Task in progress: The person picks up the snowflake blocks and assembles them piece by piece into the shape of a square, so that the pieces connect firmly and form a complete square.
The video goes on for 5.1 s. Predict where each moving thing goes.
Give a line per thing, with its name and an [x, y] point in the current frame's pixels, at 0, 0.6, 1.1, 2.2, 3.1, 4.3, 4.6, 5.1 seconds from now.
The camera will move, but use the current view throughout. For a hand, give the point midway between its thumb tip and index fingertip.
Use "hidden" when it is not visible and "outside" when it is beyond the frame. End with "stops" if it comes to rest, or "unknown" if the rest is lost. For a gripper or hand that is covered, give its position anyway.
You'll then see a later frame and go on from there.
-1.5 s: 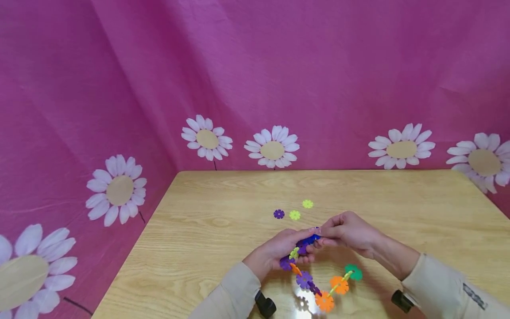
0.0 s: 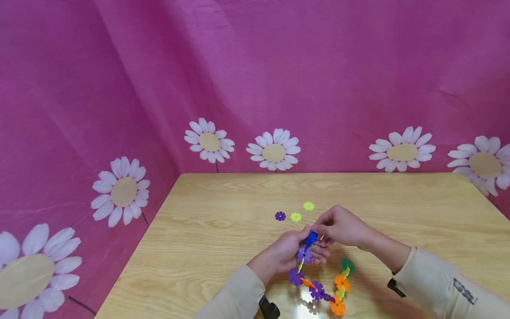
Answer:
yellow-green snowflake block: [296, 217] [296, 217] [295, 217] [305, 223] [317, 232] [318, 236] [312, 237] [314, 238]
right hand: [313, 228] [311, 217] [296, 215] [308, 223] [321, 232] [317, 235] [316, 232] [319, 214]

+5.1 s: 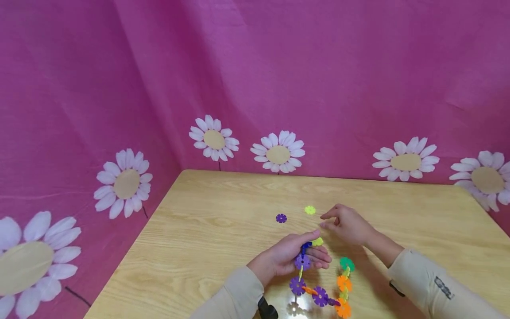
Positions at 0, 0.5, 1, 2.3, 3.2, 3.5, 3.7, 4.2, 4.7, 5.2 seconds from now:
multicolored snowflake block assembly: [320, 278] [316, 278] [316, 277] [318, 274] [322, 276] [320, 276] [318, 277] [315, 273] [314, 276] [310, 274]
yellow-green snowflake block: [310, 210] [310, 210] [309, 207] [321, 224] [326, 241] [326, 242] [325, 243] [319, 239] [320, 242] [316, 240]
right hand: [321, 218] [314, 210] [310, 206] [323, 219] [330, 237] [328, 239] [328, 240] [324, 234] [316, 231] [296, 218]

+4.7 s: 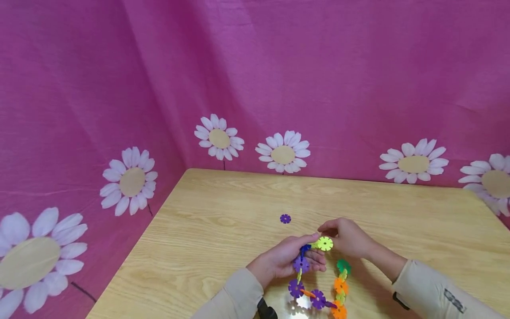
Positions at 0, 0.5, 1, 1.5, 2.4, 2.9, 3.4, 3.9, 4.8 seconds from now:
yellow-green snowflake block: [316, 245] [312, 244] [312, 243] [310, 241] [304, 239] [307, 242] [311, 243] [309, 243] [308, 238]
yellow-green snowflake block: [325, 244] [321, 243] [321, 241] [320, 239] [313, 237] [317, 240] [320, 241] [318, 243] [317, 235]
purple snowflake block: [285, 219] [285, 219] [284, 217] [291, 218] [330, 237] [333, 239] [335, 242] [330, 243] [330, 234]
left hand: [323, 238] [319, 237] [317, 237] [316, 237] [311, 234] [314, 237] [318, 238] [316, 240] [314, 232]
right hand: [321, 233] [300, 219] [286, 217] [292, 218] [330, 234] [336, 237] [337, 242] [330, 244] [341, 241]

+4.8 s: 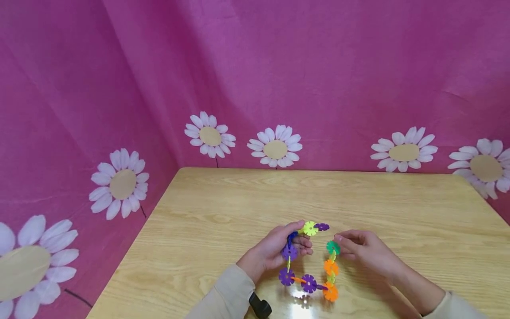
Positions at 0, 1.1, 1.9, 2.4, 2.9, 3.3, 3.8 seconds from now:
multicolored snowflake block assembly: [310, 263] [309, 263] [310, 267] [313, 264] [316, 266] [326, 268] [326, 271]
yellow-green snowflake block: [301, 231] [297, 236] [301, 240] [303, 238] [307, 240] [313, 243] [314, 247]
yellow-green snowflake block: [310, 229] [307, 236] [311, 240] [313, 237] [317, 241] [323, 244] [324, 249]
purple snowflake block: [322, 227] [318, 238] [322, 242] [324, 239] [328, 242] [333, 244] [334, 248]
left hand: [307, 226] [305, 228] [312, 234] [313, 232] [301, 232] [308, 235] [307, 239]
right hand: [334, 233] [334, 235] [331, 238] [333, 233] [336, 237] [341, 238] [343, 242]

